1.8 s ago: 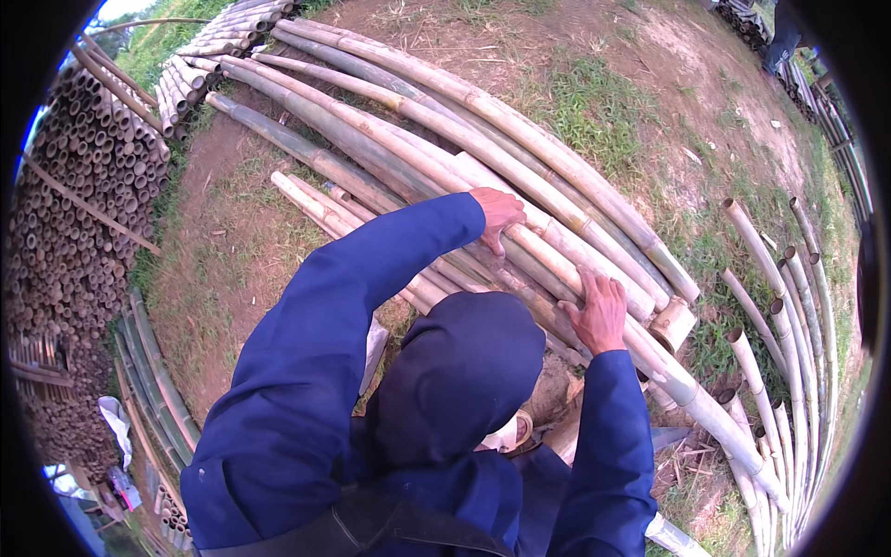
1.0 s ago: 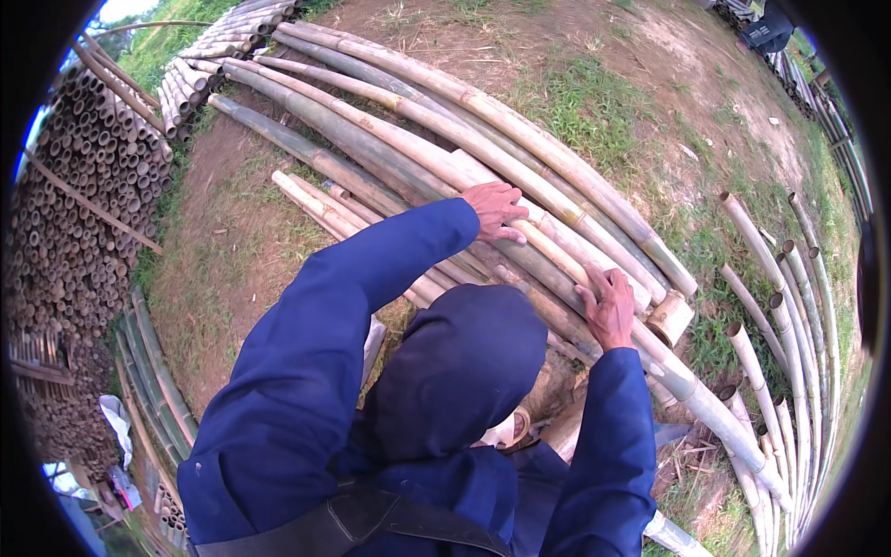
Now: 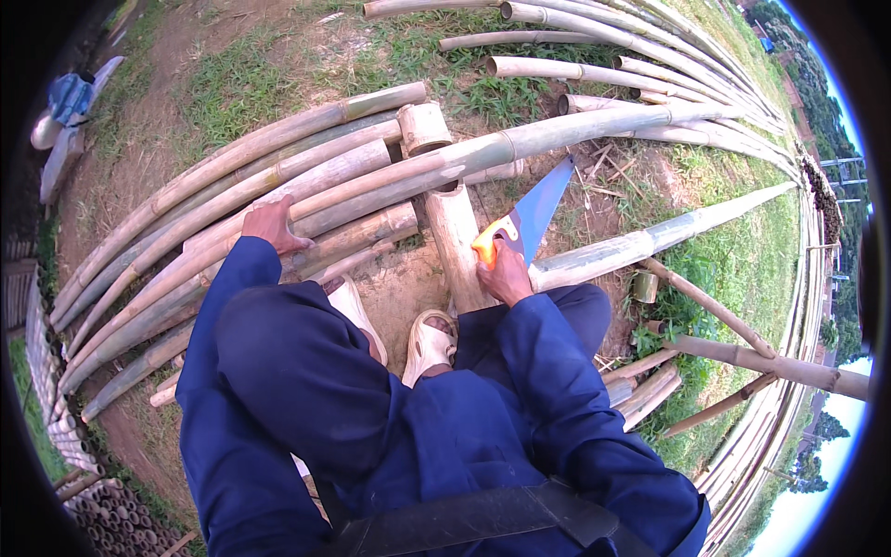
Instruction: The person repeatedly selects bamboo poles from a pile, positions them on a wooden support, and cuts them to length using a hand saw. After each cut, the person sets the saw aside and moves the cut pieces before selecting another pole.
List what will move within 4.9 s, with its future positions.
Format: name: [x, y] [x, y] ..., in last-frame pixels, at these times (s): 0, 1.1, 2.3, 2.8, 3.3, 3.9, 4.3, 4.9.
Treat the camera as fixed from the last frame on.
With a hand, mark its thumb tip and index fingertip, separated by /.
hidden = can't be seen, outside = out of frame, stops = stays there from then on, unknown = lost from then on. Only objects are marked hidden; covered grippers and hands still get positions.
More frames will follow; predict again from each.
hand saw with orange handle: [525, 223] [557, 221] [518, 186] [518, 191] [524, 221] [540, 259] [512, 169] [505, 168]
thin split bamboo strip: [216, 251] [241, 233] [238, 238] [238, 237] [237, 238] [235, 238] [228, 229] [193, 188]
long thick green bamboo pole: [452, 163] [476, 159] [465, 163] [465, 162] [466, 164] [461, 165] stops
left hand: [309, 245]/[287, 205] [337, 231]/[324, 183] [326, 235]/[317, 187] [325, 232]/[315, 184] [327, 233]/[319, 183] [326, 231]/[316, 184] [325, 212]/[307, 185] [297, 147]/[268, 136]
right hand: [483, 262]/[493, 244] [561, 284]/[562, 274] [513, 260]/[518, 268] [510, 266]/[512, 263] [518, 296]/[519, 288] [545, 332]/[546, 309] [506, 229]/[507, 232] [502, 228]/[504, 233]

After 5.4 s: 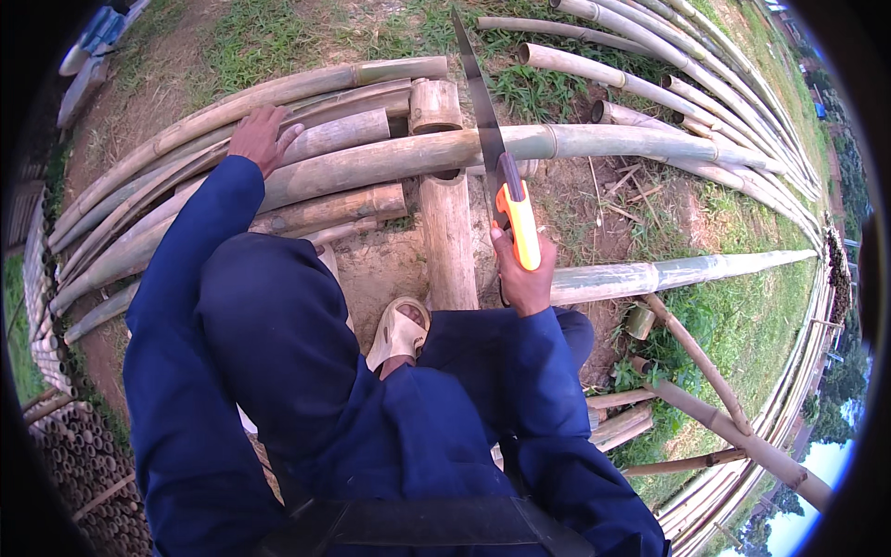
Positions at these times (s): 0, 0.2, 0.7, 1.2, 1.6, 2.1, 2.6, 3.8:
hand saw with orange handle: [501, 164] [499, 161] [518, 254] [515, 238] [517, 289] [510, 274] [510, 274] [494, 174]
thin split bamboo strip: [206, 156] [243, 132] stops
left hand: [302, 133]/[287, 115] [343, 159]/[327, 141] [341, 165]/[326, 155] [342, 168]/[326, 154] [340, 165]/[325, 152] [339, 161]/[326, 151] stops
right hand: [492, 233]/[496, 234] [489, 231]/[496, 238] [510, 325]/[515, 309] [507, 304]/[509, 293] [507, 359]/[516, 337] [500, 336]/[508, 326] [500, 347]/[505, 347] [486, 250]/[490, 260]

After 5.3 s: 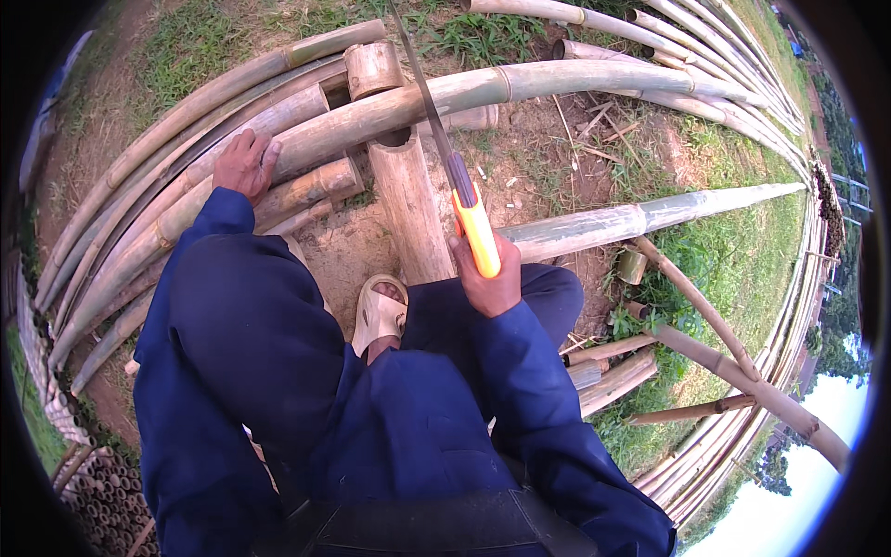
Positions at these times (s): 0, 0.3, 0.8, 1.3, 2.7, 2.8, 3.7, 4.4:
hand saw with orange handle: [452, 164] [470, 244] [461, 179] [438, 123] [494, 241] [506, 257] [482, 184] [454, 85]
long thick green bamboo pole: [411, 103] [408, 102] [409, 101] [410, 102] [411, 107] [414, 113] [400, 45] [405, 46]
left hand: [278, 146]/[269, 142] [278, 144]/[269, 140] [278, 140]/[268, 139] [277, 142]/[269, 141] [290, 180]/[272, 139] [288, 191]/[272, 146] [271, 115]/[249, 72] [271, 115]/[252, 75]
right hand: [452, 241]/[459, 250] [466, 334]/[472, 333] [467, 256]/[472, 254] [439, 213]/[445, 211] [509, 329]/[513, 316] [520, 344]/[526, 328] [492, 287]/[494, 269] [462, 167]/[467, 171]

